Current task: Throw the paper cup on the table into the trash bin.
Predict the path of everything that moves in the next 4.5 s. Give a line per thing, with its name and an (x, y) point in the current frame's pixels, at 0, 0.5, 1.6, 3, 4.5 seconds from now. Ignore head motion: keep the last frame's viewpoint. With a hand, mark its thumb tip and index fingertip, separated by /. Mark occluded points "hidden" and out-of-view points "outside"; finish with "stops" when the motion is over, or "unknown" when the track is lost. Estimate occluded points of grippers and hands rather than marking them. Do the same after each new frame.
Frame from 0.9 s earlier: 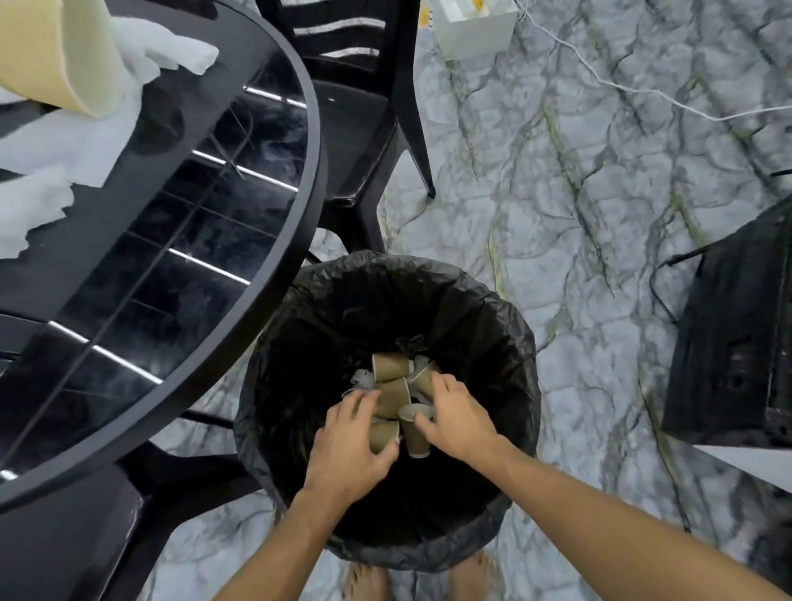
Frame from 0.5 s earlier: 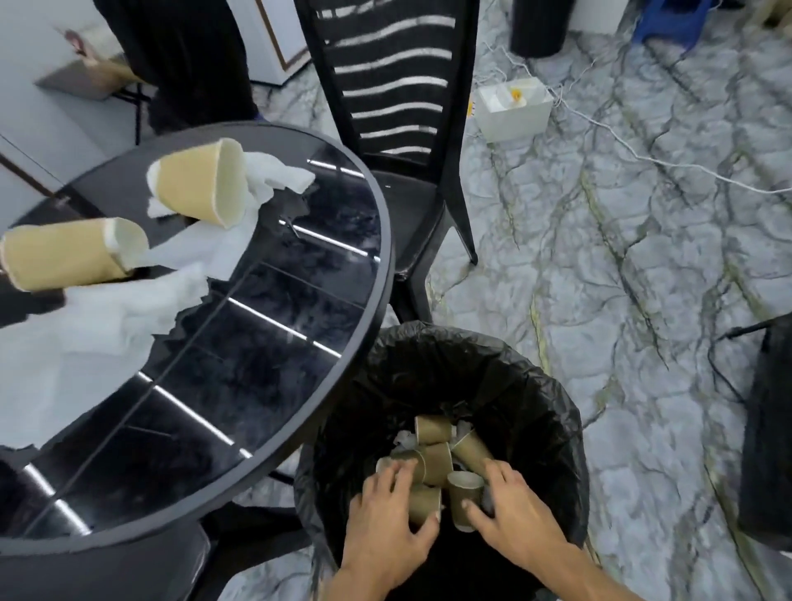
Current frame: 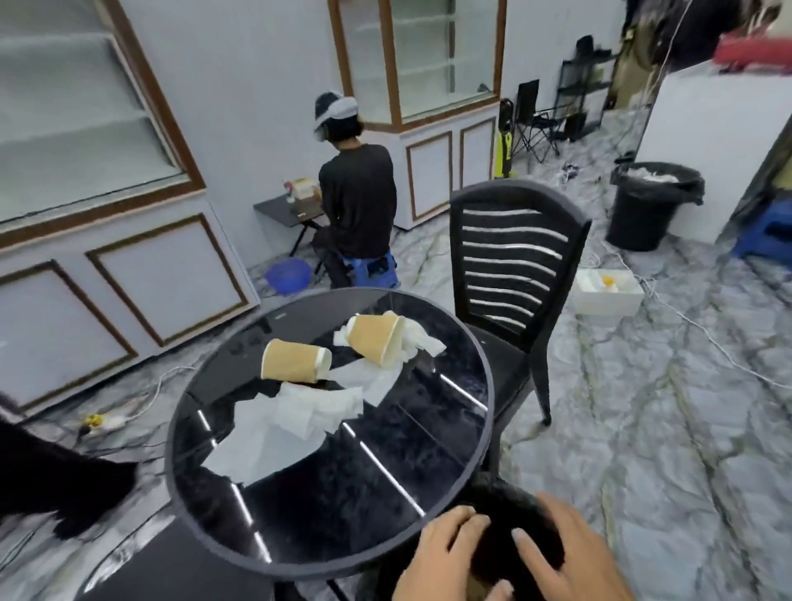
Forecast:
tan paper cup: (295, 361) (295, 361) (305, 339) (506, 590) outside
tan paper cup: (375, 338) (375, 338) (380, 324) (567, 576) (486, 594)
left hand: (511, 591)/(506, 548) (306, 419)/(300, 375) (318, 353)/(304, 321) outside/(504, 551) outside
right hand: (518, 530)/(525, 487) (383, 377)/(405, 337) (371, 345)/(396, 308) outside/(581, 544) outside/(523, 598)

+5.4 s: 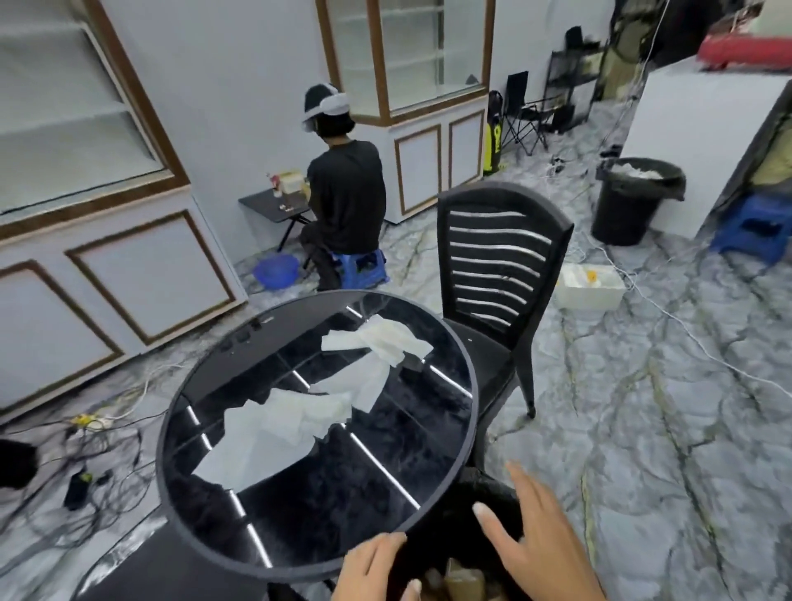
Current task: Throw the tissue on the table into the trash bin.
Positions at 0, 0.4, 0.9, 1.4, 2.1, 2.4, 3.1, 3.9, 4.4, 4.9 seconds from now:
wide white tissue bunch: (269, 434) (269, 434) (282, 416) (289, 409) (290, 408) (290, 408) (298, 425) (375, 466) (446, 534) (450, 568)
narrow white tissue bunch: (375, 353) (375, 353) (360, 348) (351, 348) (364, 364) (368, 367) (387, 389) (467, 444) (529, 522) (528, 580)
left hand: outside/(422, 561) (296, 475)/(275, 446) (317, 409)/(287, 377) (317, 400)/(305, 374) (315, 400)/(304, 374) (314, 400)/(303, 374) (312, 417)/(311, 400) (398, 468)/(394, 442) (479, 555)/(475, 506) (479, 585)/(465, 531)
right hand: (476, 501)/(501, 454) (392, 420)/(425, 375) (352, 369)/(382, 324) (348, 360)/(361, 334) (352, 377)/(361, 338) (355, 373)/(367, 350) (387, 398)/(390, 381) (474, 455)/(474, 432) (544, 536)/(538, 512) (530, 593)/(537, 567)

